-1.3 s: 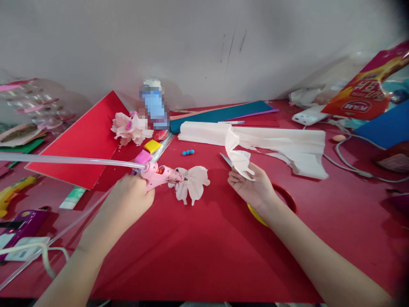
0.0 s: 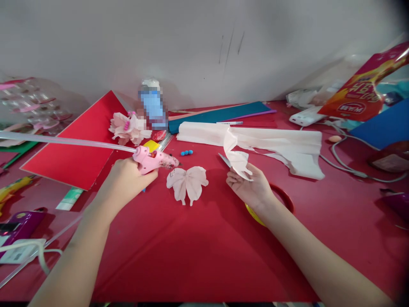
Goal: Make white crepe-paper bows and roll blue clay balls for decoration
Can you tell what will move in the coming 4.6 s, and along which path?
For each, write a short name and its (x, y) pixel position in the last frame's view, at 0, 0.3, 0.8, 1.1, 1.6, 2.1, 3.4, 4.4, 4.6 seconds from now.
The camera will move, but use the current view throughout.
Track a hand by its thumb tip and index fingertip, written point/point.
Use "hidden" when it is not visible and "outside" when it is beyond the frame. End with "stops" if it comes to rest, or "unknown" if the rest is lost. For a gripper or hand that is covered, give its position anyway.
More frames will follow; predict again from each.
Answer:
pink hot glue gun: (151, 160) (138, 149) (93, 156) (96, 162) (101, 161) (98, 165) stops
white crepe-paper butterfly bow piece: (236, 159) (236, 158) (261, 161) (225, 160) (208, 170) (207, 170) (186, 177) stops
left hand: (155, 171)/(143, 175) (151, 158)/(140, 166) (115, 158)/(114, 161) (112, 168)/(110, 173) (114, 166)/(112, 171) (107, 180)/(99, 180) (166, 171)/(165, 174) (166, 173)/(164, 176) (165, 173)/(165, 171)
right hand: (238, 166)/(246, 169) (238, 166)/(246, 170) (240, 170)/(242, 169) (226, 170)/(227, 171) (215, 175)/(216, 169) (214, 174)/(216, 166) (199, 173)/(200, 174) (198, 176)/(199, 178) (198, 175)/(200, 178)

